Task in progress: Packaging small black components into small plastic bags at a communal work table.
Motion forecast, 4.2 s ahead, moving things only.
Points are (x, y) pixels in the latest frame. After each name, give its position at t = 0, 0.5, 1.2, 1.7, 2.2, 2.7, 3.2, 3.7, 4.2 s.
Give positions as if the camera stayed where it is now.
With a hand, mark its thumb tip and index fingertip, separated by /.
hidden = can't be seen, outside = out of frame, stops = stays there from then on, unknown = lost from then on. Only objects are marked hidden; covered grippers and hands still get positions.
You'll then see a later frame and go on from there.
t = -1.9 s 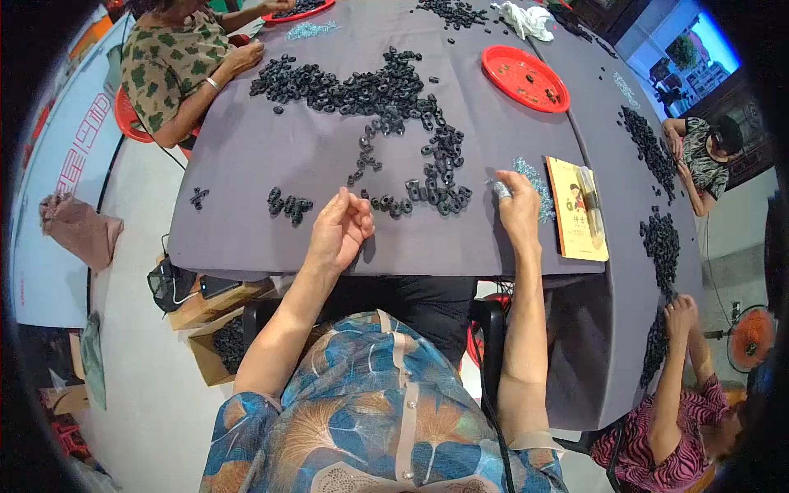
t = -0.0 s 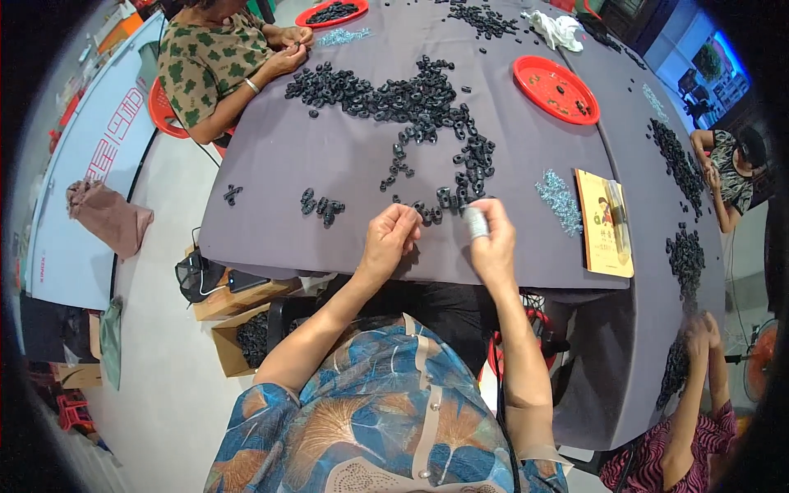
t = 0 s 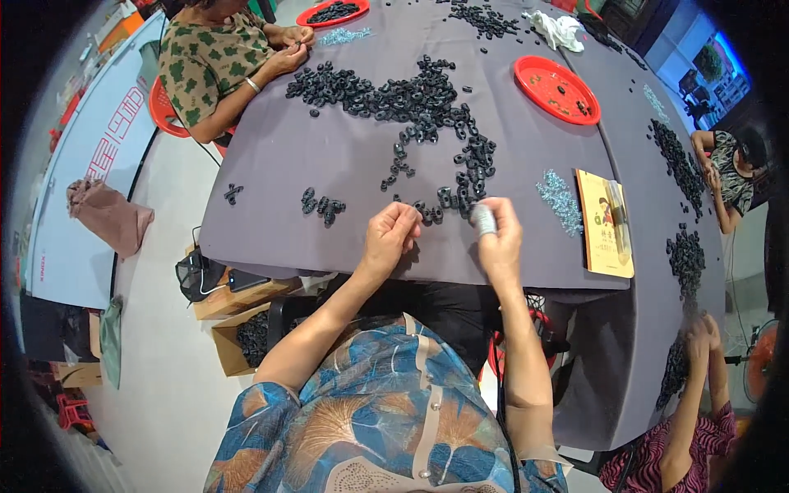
small black plastic component: hidden hidden hidden hidden (440, 216) (436, 219) (432, 214) (430, 224) (391, 212)
left hand: (414, 209)/(420, 221) (408, 172)/(409, 170) (462, 164)/(459, 153) (453, 168)/(456, 159) (432, 215)/(442, 211) (430, 222)/(440, 217) (424, 211)/(431, 205) (423, 220)/(430, 217) (381, 209)/(388, 203)
right hand: (478, 212)/(478, 209) (500, 206)/(499, 205) (495, 206)/(494, 204) (494, 208)/(493, 205) (460, 224)/(457, 211) (458, 235)/(451, 218) (448, 230)/(449, 220) (438, 238)/(442, 232) (418, 203)/(414, 193)

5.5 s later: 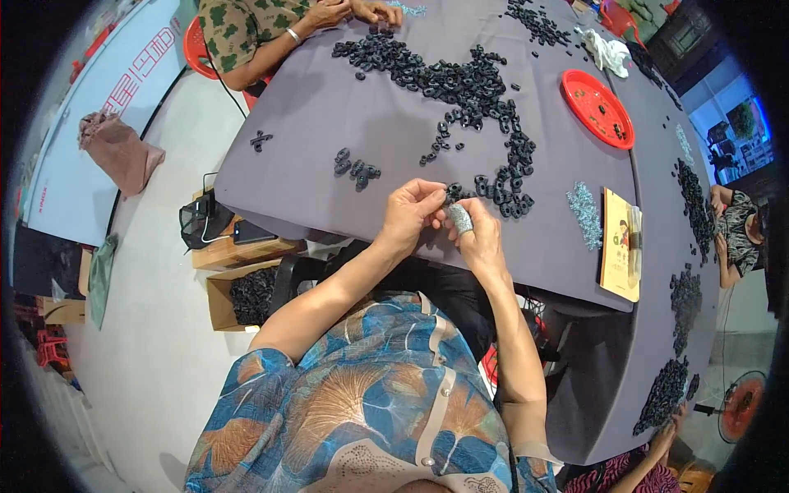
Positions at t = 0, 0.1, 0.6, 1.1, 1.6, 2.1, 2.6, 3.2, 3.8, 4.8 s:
small black plastic component: (446, 198) (447, 199) (448, 200) (447, 200) (447, 201) (447, 202) (443, 202) (441, 201) (451, 215) hidden
left hand: (441, 191)/(444, 189) (441, 191)/(444, 189) (441, 194)/(444, 191) (439, 194)/(443, 190) (440, 197)/(443, 192) (443, 200)/(445, 194) (439, 201)/(441, 195) (437, 198)/(440, 191) (447, 209)/(445, 194) (374, 174)/(377, 167)
right hand: (461, 214)/(454, 209) (460, 214)/(452, 210) (461, 220)/(453, 210) (460, 216)/(454, 212) (461, 221)/(455, 213) (458, 223)/(455, 211) (451, 221)/(450, 212) (445, 217)/(451, 215) (437, 226)/(444, 206) (545, 209)/(545, 200)

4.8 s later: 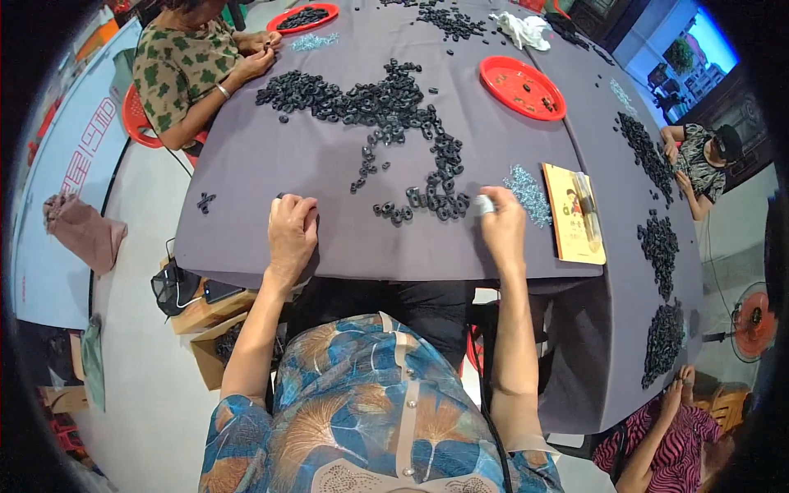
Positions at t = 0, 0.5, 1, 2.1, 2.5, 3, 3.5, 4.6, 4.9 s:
left hand: (313, 211)/(313, 204) (314, 214)/(315, 204) (309, 215)/(313, 203) (312, 215)/(314, 204) (312, 215)/(313, 205) (309, 217)/(313, 205) (368, 213)/(372, 202) (414, 207)/(416, 197) (405, 198)/(411, 187)
right hand: (485, 202)/(483, 193) (516, 200)/(507, 187) (531, 196)/(522, 179) (525, 179)/(516, 166) (501, 174)/(496, 164) (490, 180)/(493, 175) (480, 190)/(486, 191) (477, 194)/(478, 186) (478, 196)/(478, 185)

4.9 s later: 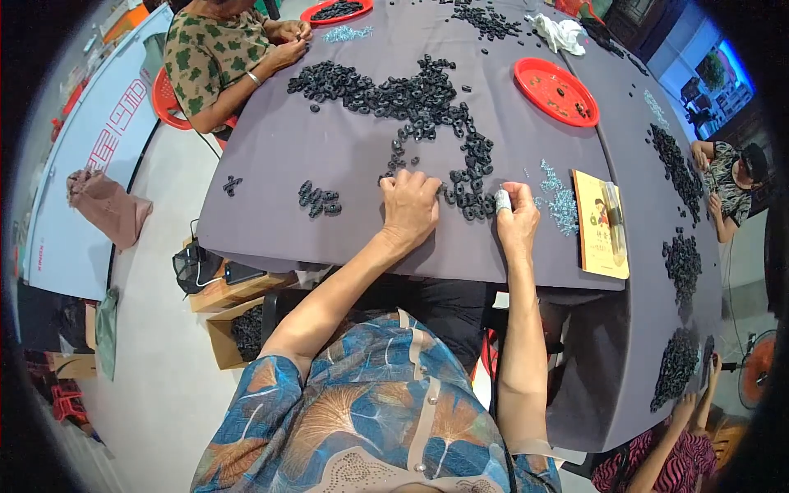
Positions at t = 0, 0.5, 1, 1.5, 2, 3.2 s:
small black plastic component: hidden (432, 194) (427, 205) (414, 216) (393, 195) (391, 197)
left hand: (432, 195)/(438, 184) (422, 185)/(432, 183) (420, 199)/(425, 195) (407, 212)/(415, 209) (381, 192)/(388, 187) (381, 194)/(388, 189)
right hand: (505, 198)/(506, 187) (454, 212)/(451, 197) (439, 218)/(436, 204) (426, 229)/(425, 221) (457, 212)/(456, 202) (426, 222)/(421, 203)

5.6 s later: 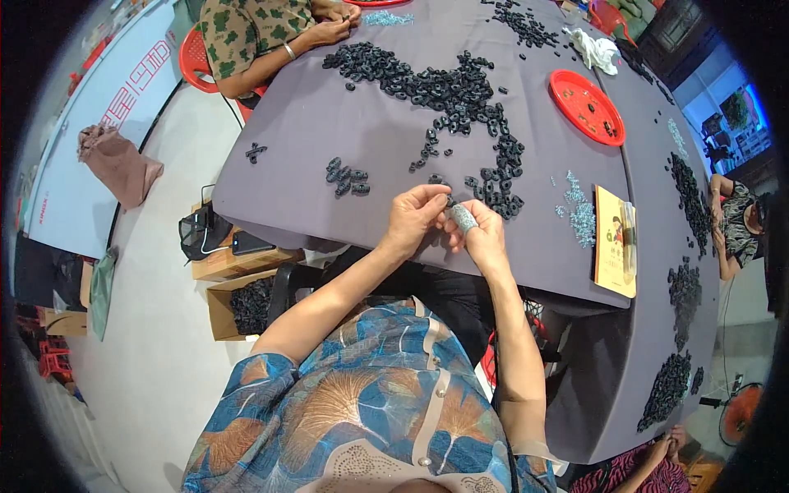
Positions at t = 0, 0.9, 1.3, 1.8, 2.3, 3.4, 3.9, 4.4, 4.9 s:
left hand: (444, 196)/(449, 191) (444, 199)/(448, 194) (443, 201)/(448, 197) (442, 202)/(446, 197) (435, 196)/(441, 182) (435, 198)/(435, 188) (438, 200)/(450, 194) (440, 204)/(446, 199) (373, 184)/(373, 178)
right hand: (458, 210)/(450, 215) (457, 215)/(450, 219) (458, 213)/(451, 218) (457, 217)/(451, 215) (442, 213)/(447, 212) (437, 217)/(441, 195) (552, 195)/(554, 188) (552, 190)/(554, 187) (536, 204)/(539, 198)

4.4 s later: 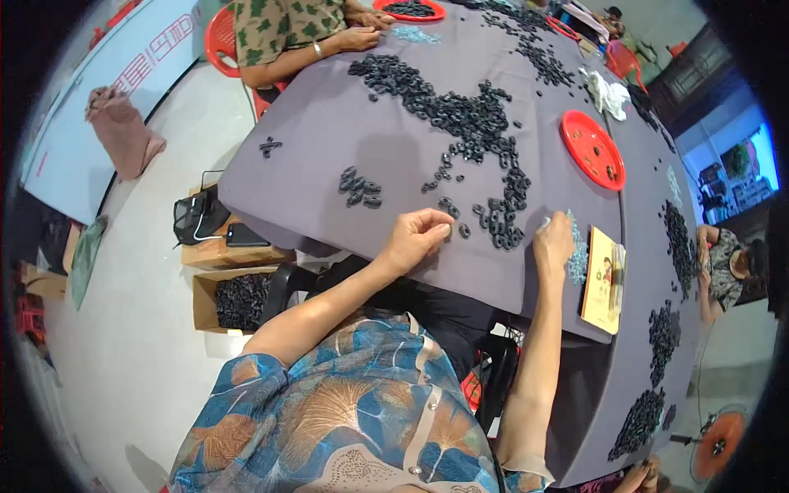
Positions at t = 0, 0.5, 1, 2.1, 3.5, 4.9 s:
small black plastic component: (449, 233) hidden hidden (382, 207) stops
small black plastic component: hidden (444, 202) (444, 202) (446, 203) (450, 218) (442, 226)
left hand: (446, 226)/(451, 222) (382, 198)/(383, 192) (386, 203)/(385, 194) (445, 208)/(444, 201) (445, 205)/(444, 208) (435, 213)/(440, 214)
right hand: (550, 224)/(552, 221) (534, 236)/(537, 231) (529, 236)/(534, 228) (526, 234)/(530, 227) (461, 241)/(465, 227) (453, 238)/(460, 239)

